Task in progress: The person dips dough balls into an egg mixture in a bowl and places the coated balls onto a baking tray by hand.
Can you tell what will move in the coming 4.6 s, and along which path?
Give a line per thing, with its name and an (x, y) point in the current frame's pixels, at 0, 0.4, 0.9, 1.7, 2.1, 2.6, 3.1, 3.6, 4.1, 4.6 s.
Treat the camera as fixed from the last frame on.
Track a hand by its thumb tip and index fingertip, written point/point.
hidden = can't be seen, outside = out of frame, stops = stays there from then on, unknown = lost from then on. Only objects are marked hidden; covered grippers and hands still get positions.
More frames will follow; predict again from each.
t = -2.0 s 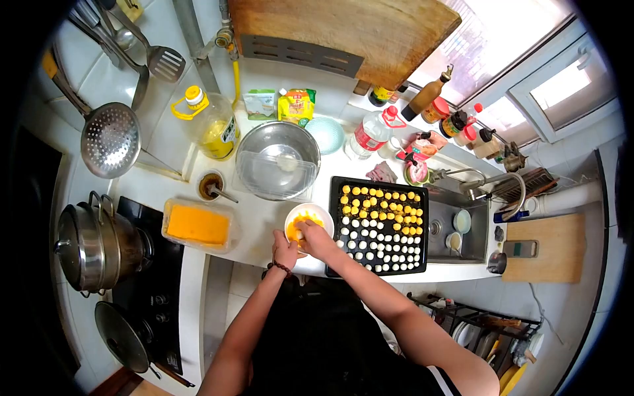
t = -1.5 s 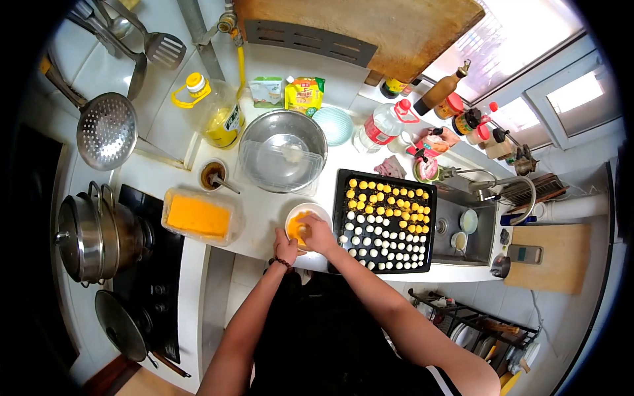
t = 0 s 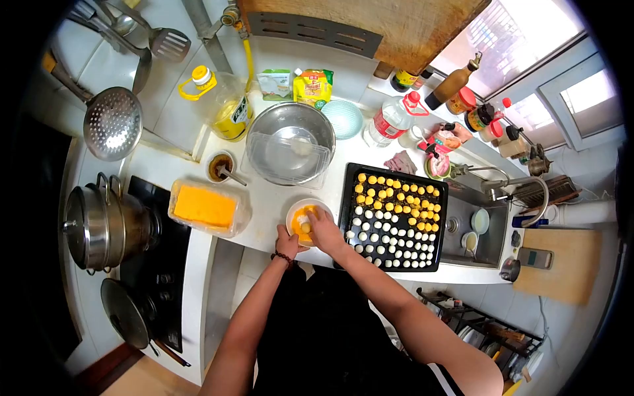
small round dough ball: (302, 219) (303, 219) (303, 219) hidden hidden hidden hidden (301, 222) (364, 223) hidden
small round dough ball: (305, 228) (307, 227) (308, 225) hidden hidden hidden hidden (311, 223) (376, 222) (409, 218)
left hand: (296, 233)/(291, 226) (296, 232)/(289, 225) (286, 217)/(281, 208) (310, 214)/(310, 217) (307, 229)/(308, 222) (306, 218)/(307, 217) (302, 221)/(305, 217) (304, 215)/(304, 211) (361, 218)/(362, 216) (394, 219)/(391, 211)
right hand: (315, 230)/(310, 209) (312, 229)/(315, 213) (312, 224)/(312, 220) (318, 226)/(318, 220) (310, 230)/(315, 226) (314, 225)/(315, 220) (309, 223)/(314, 220) (311, 226)/(316, 212) (371, 225)/(375, 214) (411, 221)/(412, 215)

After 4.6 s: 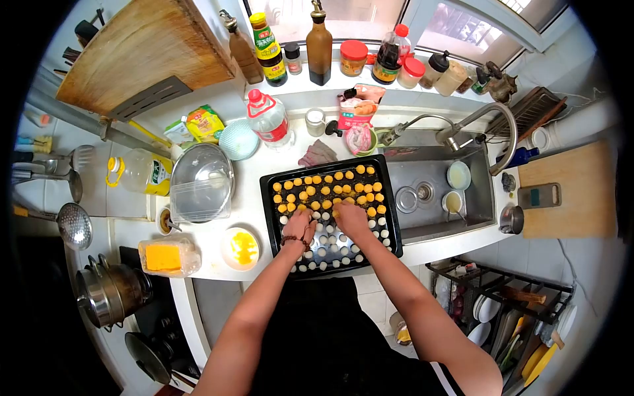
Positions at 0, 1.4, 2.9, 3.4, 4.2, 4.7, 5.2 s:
small white bowl of egg mixture: (241, 247) (241, 247) (228, 239) (228, 236) (230, 237) (228, 235) (225, 232)
small round dough ball: hidden (236, 253) (209, 249) (205, 246) hidden hidden (210, 245)
left hand: (314, 220)/(311, 211) (239, 256)/(234, 247) (211, 250)/(213, 235) (212, 247)/(214, 234) (209, 240)/(217, 233) (206, 238)/(215, 233) (202, 236)/(211, 226)
right hand: (339, 214)/(338, 208) (245, 255)/(243, 250) (210, 255)/(210, 242) (210, 254)/(204, 237) (219, 250)/(220, 241) (217, 249)/(215, 239) (218, 251)/(209, 235)

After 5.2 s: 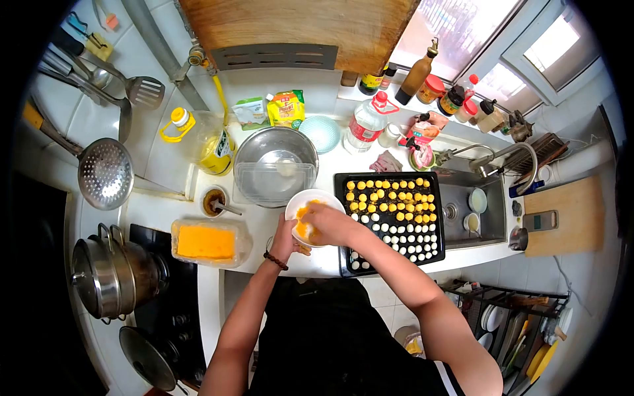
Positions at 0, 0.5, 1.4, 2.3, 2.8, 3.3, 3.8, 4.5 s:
small round dough ball: hidden (296, 229) (316, 216) (315, 215) hidden hidden hidden hidden
right hand: (312, 235)/(302, 217) (314, 234)/(302, 219) (325, 223)/(324, 214) (321, 222)/(316, 215) (318, 226)/(312, 209) (307, 221)/(299, 196) (312, 227)/(300, 210) (308, 220)/(301, 204)

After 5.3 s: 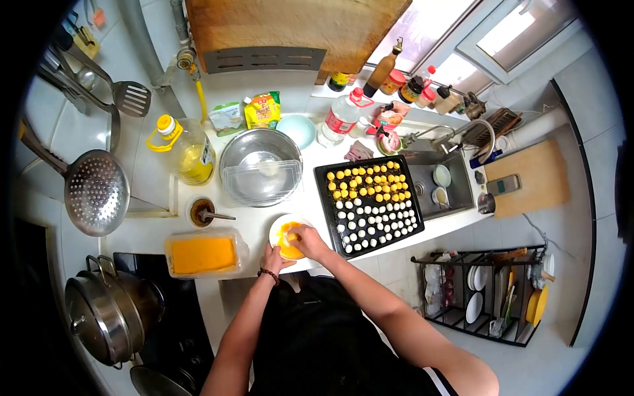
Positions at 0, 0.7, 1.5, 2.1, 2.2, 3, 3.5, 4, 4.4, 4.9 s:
small round dough ball: hidden hidden (323, 208) (368, 199) (368, 198) (357, 192) (357, 192) hidden hidden hidden
small round dough ball: (293, 238) (296, 235) (348, 201) (378, 196) (378, 196) hidden hidden hidden hidden hidden
small round dough ball: hidden hidden hidden hidden hidden (354, 201) (352, 202) (302, 231) (290, 242) hidden
small round dough ball: hidden hidden hidden hidden hidden (366, 197) (363, 197) (331, 220) (290, 234) hidden
left hand: (279, 244)/(278, 236) (272, 239)/(259, 234) (328, 208)/(322, 202) (371, 198)/(368, 193) (371, 197)/(368, 193) (352, 201)/(349, 195) (352, 203)/(348, 197) (305, 233)/(299, 224) (278, 240)/(271, 228) (276, 246)/(275, 236)
right hand: (293, 240)/(289, 231) (295, 240)/(294, 228) (347, 205)/(347, 195) (380, 198)/(379, 191) (379, 199)/(378, 193) (368, 198)/(368, 194) (365, 199)/(366, 194) (333, 222)/(330, 214) (301, 240)/(296, 234) (288, 240)/(281, 230)

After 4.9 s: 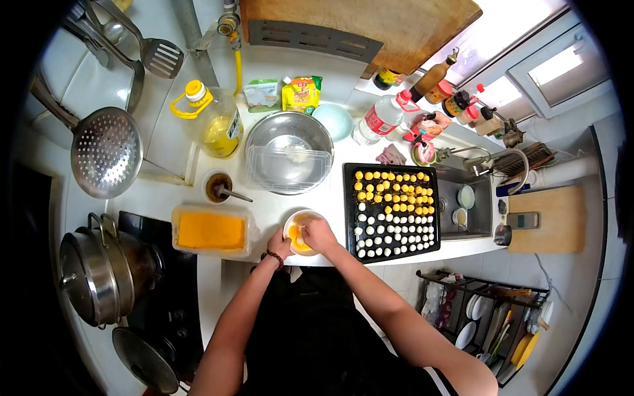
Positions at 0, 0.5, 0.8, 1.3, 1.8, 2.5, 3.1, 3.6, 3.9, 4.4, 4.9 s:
small white bowl of egg mixture: (305, 232) (315, 226) (316, 224) (316, 222) (317, 219) (318, 216) (314, 214) (313, 215) (313, 214) (314, 210) (316, 220)
left hand: (288, 237)/(290, 226) (299, 232)/(291, 220) (299, 230)/(291, 218) (296, 227)/(293, 217) (297, 225)/(292, 215) (297, 222)/(294, 211) (296, 220)/(291, 209) (295, 220)/(289, 211) (293, 219)/(290, 209) (293, 218)/(288, 206) (300, 220)/(291, 216)
right hand: (303, 233)/(297, 222) (304, 242)/(302, 227) (309, 234)/(309, 222) (303, 233)/(298, 218) (310, 224)/(307, 213) (305, 228)/(303, 215) (312, 216)/(311, 202) (304, 220)/(295, 208) (309, 217)/(298, 205) (306, 230)/(302, 214) (303, 224)/(298, 226)

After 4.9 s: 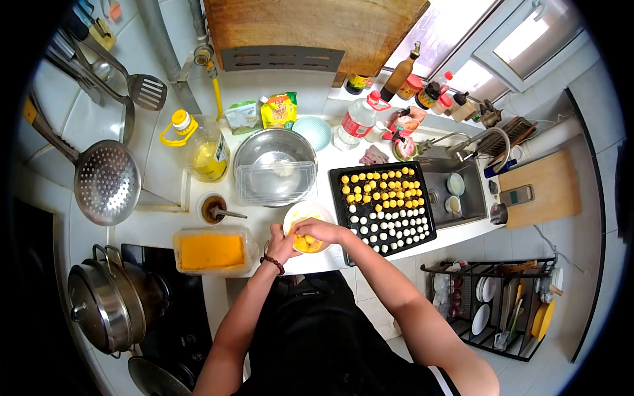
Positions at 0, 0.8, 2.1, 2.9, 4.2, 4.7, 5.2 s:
small white bowl of egg mixture: (309, 227) (306, 220) (313, 218) (320, 221) (313, 234) stops
small round dough ball: (302, 244) hidden (307, 232) hidden (312, 236) (352, 220) (370, 204)
small round dough ball: (310, 240) hidden hidden (326, 219) (323, 236) (365, 216) (376, 204)
left hand: (294, 228)/(285, 226) (289, 229)/(283, 220) (297, 227)/(290, 220) (312, 231)/(302, 225) (310, 240)/(308, 234) (353, 223)/(349, 215) (369, 205)/(366, 200)
right hand: (297, 231)/(292, 234) (303, 237)/(302, 224) (316, 232)/(301, 225) (330, 225)/(323, 214) (328, 237)/(327, 231) (369, 218)/(370, 213) (378, 205)/(379, 201)

